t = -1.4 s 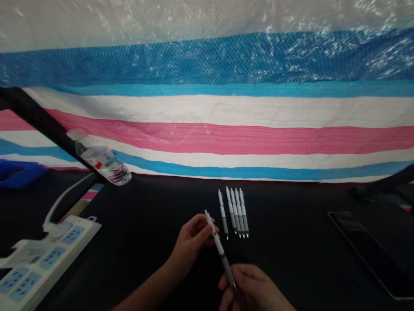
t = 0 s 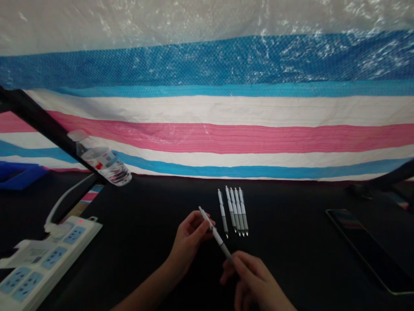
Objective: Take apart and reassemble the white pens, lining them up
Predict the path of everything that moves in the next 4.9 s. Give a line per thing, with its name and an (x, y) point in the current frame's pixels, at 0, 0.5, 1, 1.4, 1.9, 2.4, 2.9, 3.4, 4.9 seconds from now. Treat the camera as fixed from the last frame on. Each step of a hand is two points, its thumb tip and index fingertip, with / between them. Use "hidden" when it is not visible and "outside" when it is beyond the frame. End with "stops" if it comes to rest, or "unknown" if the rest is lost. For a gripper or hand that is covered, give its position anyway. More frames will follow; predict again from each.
white pen with gray grip: (217, 236) (217, 239) (216, 248) (215, 245) (214, 244) (215, 226) (217, 215) (217, 211) (217, 211)
white pen with gray grip: (230, 210) (230, 210) (230, 210) (230, 210) (230, 210) (230, 210) (230, 210) (231, 209) (229, 239)
left hand: (211, 220)/(209, 219) (211, 221)/(210, 220) (218, 227)/(211, 214) (215, 223)/(209, 211) (214, 221)/(207, 209) (215, 208)/(209, 195) (219, 208)/(218, 196) (223, 238)/(228, 223) (216, 231)/(215, 231)
right hand: (232, 256)/(227, 273) (232, 255)/(231, 284) (225, 260)/(217, 269) (225, 260)/(218, 269) (225, 262)/(219, 268) (223, 265)/(219, 271) (224, 265)/(219, 270) (245, 244)/(230, 235) (255, 236)/(254, 235)

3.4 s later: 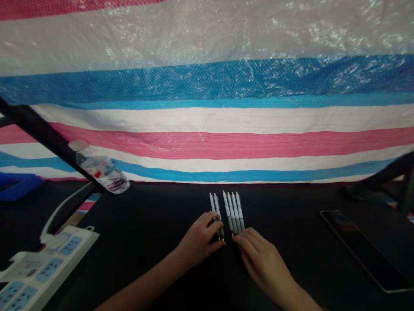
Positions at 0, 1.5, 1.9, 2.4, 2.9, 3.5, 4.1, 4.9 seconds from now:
white pen with gray grip: (228, 213) (226, 244) (218, 251) (219, 250) (217, 250) (216, 250) (212, 249) (209, 247)
left hand: (222, 243)/(226, 228) (214, 236)/(213, 237) (211, 235)/(208, 242) (210, 237)/(210, 235) (207, 232)/(209, 230) (205, 230)/(208, 228) (199, 222)/(201, 221) (192, 216)/(194, 215)
right hand: (242, 248)/(228, 240) (252, 240)/(252, 239) (230, 262)/(221, 282) (238, 255)/(226, 277) (229, 263)/(225, 278) (229, 264)/(228, 281) (226, 285)/(233, 284) (227, 288)/(234, 286)

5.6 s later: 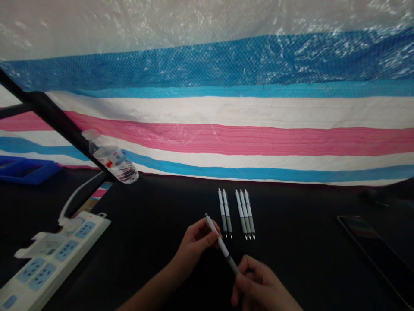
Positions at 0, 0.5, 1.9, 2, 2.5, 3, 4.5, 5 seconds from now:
white pen with gray grip: (223, 248) (224, 247) (225, 245) (225, 246) (218, 246) (218, 246) (220, 213) (220, 212)
white pen with gray grip: (241, 213) (241, 213) (241, 213) (241, 213) (241, 213) (241, 213) (241, 213) (243, 225)
left hand: (220, 232)/(219, 233) (218, 231)/(218, 232) (218, 232)/(217, 231) (219, 233)/(218, 232) (220, 231)/(214, 209) (220, 228)/(213, 211) (218, 227)/(222, 213) (218, 244)/(223, 236)
right hand: (233, 274)/(239, 280) (232, 273)/(236, 279) (234, 267)/(239, 287) (234, 264)/(240, 291) (233, 261)/(225, 268) (231, 263)/(225, 268) (248, 243)/(235, 233) (246, 255)/(237, 253)

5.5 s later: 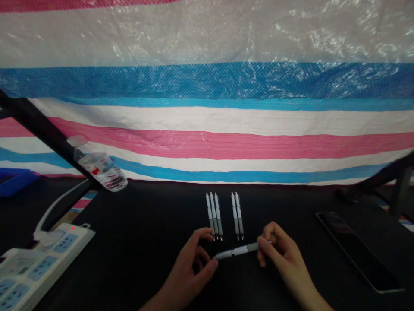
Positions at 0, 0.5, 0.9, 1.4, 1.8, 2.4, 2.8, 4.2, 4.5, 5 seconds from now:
white pen with gray grip: (242, 250) (230, 255) (229, 259) (224, 259) (223, 256) (223, 256) (220, 250) (221, 253) (219, 252) (221, 256)
left hand: (215, 260)/(215, 233) (213, 252)/(210, 259) (210, 255)/(208, 263) (205, 254)/(205, 259) (202, 254)/(202, 258) (201, 253)/(202, 258) (194, 245)/(194, 252) (202, 250)/(202, 254) stops
right hand: (258, 235)/(266, 244) (244, 254)/(237, 258) (247, 267)/(241, 262) (249, 257)/(246, 277) (247, 253)/(248, 276) (248, 250)/(248, 272) (254, 254)/(252, 256) (250, 259)/(245, 253) (249, 259)/(243, 249) (246, 266)/(244, 281)

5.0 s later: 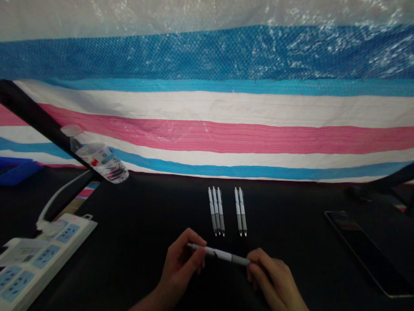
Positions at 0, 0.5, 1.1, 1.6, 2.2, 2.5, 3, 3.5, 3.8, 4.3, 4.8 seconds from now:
white pen with gray grip: (223, 255) (214, 250) (209, 247) (206, 243) (206, 243) (207, 244) (204, 239) (208, 211) stops
white pen with gray grip: (238, 212) (238, 212) (238, 212) (238, 212) (238, 212) (238, 212) (238, 212) (238, 212) (238, 212) (234, 212) (238, 227)
left hand: (203, 248)/(203, 249) (212, 242)/(217, 236) (213, 235)/(205, 211) (208, 228)/(198, 207) (207, 227)/(197, 209) (207, 227)/(197, 208) (205, 223)/(196, 204) (211, 203)/(206, 185) (208, 214)/(213, 209) (209, 249)/(216, 244) (210, 255)/(217, 255)
right hand: (248, 264)/(246, 278) (230, 289)/(223, 285) (233, 290)/(216, 265) (233, 289)/(217, 263) (234, 289)/(217, 266) (233, 288)/(217, 267) (233, 289)/(218, 270) (244, 264)/(229, 252) (250, 245)/(232, 233) (241, 251)/(230, 242) (250, 267)/(234, 259)

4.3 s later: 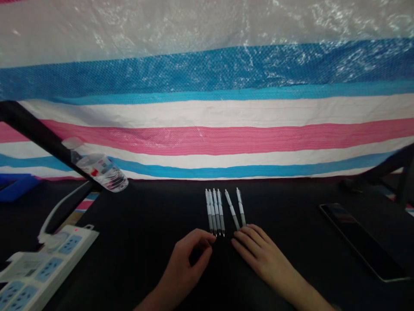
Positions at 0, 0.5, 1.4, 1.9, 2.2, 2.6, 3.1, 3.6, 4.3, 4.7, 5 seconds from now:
white pen with gray grip: (233, 212) (237, 225) (230, 258) (230, 254) (228, 260) (226, 253) (225, 252) (223, 247) (225, 242) (222, 253) (224, 257)
left hand: (211, 249)/(217, 244) (212, 255)/(218, 255) (212, 254)/(210, 261) (211, 250)/(209, 253) (207, 253)/(206, 254) (204, 251)/(203, 254) (202, 250)/(202, 253) (197, 244)/(197, 249) (191, 239)/(190, 242) (203, 247)/(200, 253) (205, 253)/(202, 257)
right hand: (242, 249)/(231, 242) (251, 263)/(235, 257) (250, 250)/(242, 268) (247, 256)/(239, 254) (249, 253)/(250, 260) (247, 250)/(248, 266) (249, 245)/(251, 273) (251, 249)/(251, 255) (265, 244)/(265, 249) (248, 258)/(244, 257) (251, 256)/(251, 288)

